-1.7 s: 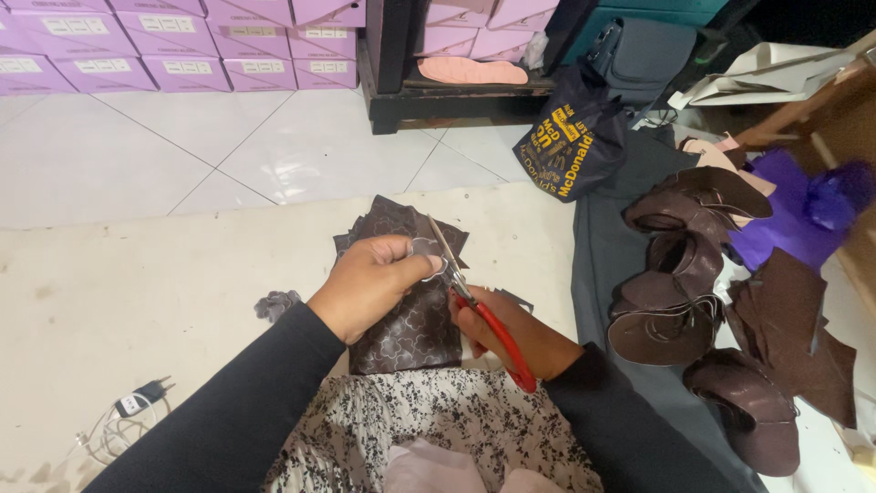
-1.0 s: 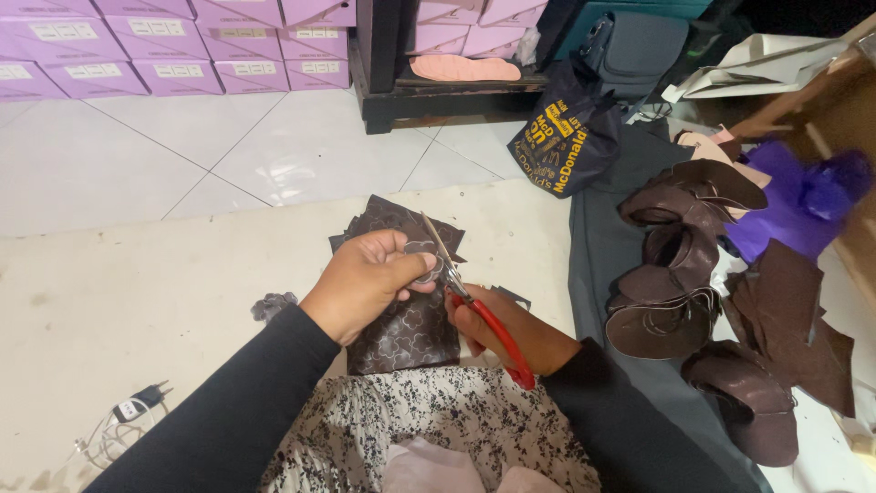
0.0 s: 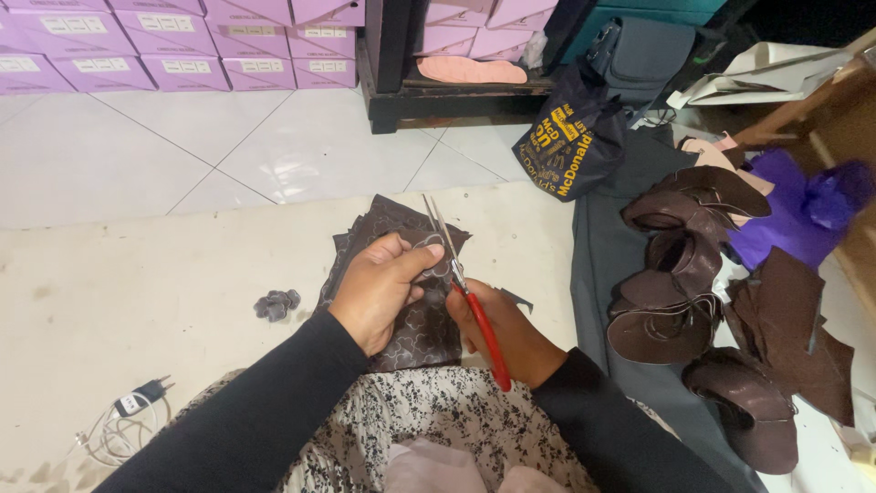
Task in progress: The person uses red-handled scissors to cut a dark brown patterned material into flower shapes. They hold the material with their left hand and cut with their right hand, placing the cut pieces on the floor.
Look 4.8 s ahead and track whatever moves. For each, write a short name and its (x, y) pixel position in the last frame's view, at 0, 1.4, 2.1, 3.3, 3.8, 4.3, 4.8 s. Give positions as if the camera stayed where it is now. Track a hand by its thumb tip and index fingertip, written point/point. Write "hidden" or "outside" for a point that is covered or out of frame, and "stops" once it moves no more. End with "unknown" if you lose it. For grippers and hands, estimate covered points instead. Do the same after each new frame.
small brown flower-shaped cutout: (431, 257) (420, 260) (422, 268) (417, 249) (420, 242) (420, 232) (423, 235)
left hand: (435, 248)/(430, 258) (424, 250)/(426, 253) (428, 255)/(430, 266) (428, 252)/(435, 258) (415, 245)/(423, 248) (425, 235)/(423, 250) (428, 236)/(430, 242)
right hand: (452, 296)/(454, 318) (456, 297)/(471, 325) (452, 305)/(469, 329) (450, 303)/(467, 324) (454, 299)/(470, 323) (456, 296)/(458, 320) (455, 292)/(459, 320)

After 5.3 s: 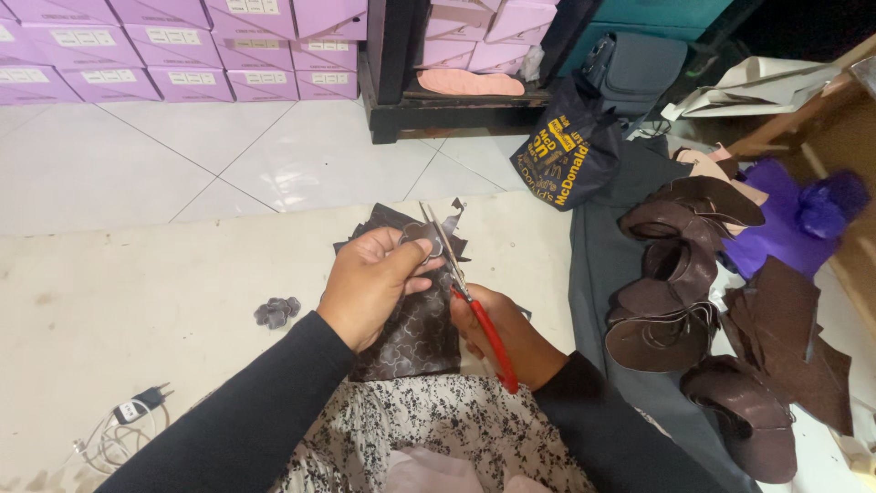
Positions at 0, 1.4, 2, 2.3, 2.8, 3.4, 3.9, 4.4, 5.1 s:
small brown flower-shaped cutout: (422, 244) (421, 260) (429, 263) (427, 263) (428, 269) (424, 269) (418, 259) (421, 260) (413, 260)
left hand: (423, 242)/(425, 250) (430, 257)/(439, 263) (430, 255)/(441, 264) (428, 255)/(437, 265) (433, 263)/(440, 269) (428, 263)/(434, 268) (425, 250)/(431, 256) (431, 255)/(435, 258) (427, 258)/(431, 261)

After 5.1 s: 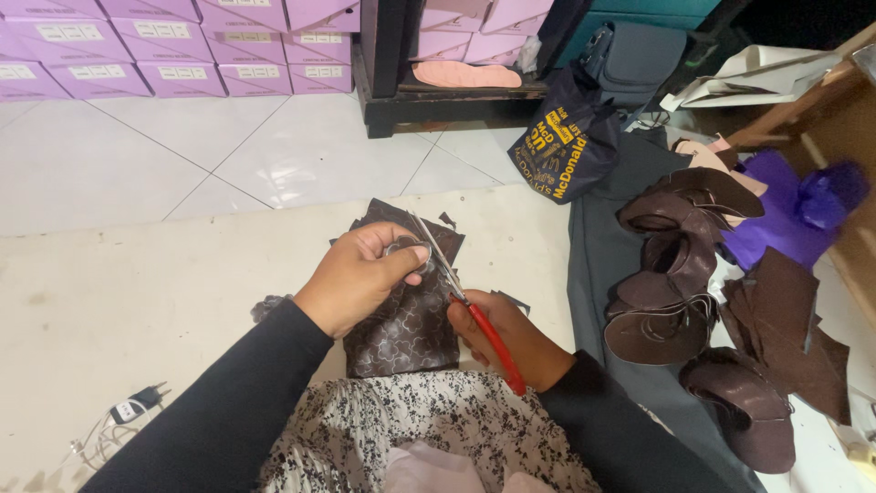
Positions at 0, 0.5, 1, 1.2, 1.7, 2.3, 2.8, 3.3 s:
red-handled scissors: (461, 297) (463, 300) (483, 278) (499, 266) (506, 260) (530, 262) (538, 287) (539, 284)
small brown flower-shaped cutout: (409, 255) (404, 248) (408, 249) (401, 251) (264, 250) hidden hidden hidden
left hand: (424, 252)/(428, 256) (413, 257)/(421, 252) (394, 240)/(409, 252) (381, 240)/(399, 254) (280, 252)/(273, 255) (371, 322)/(350, 313) (394, 339)/(367, 307) (407, 336)/(407, 327)
right hand: (453, 305)/(461, 334) (453, 309)/(467, 337) (472, 282)/(475, 317) (498, 264)/(490, 305) (500, 261)/(497, 298) (522, 268)/(520, 305) (526, 294)/(528, 322) (528, 296)/(526, 321)

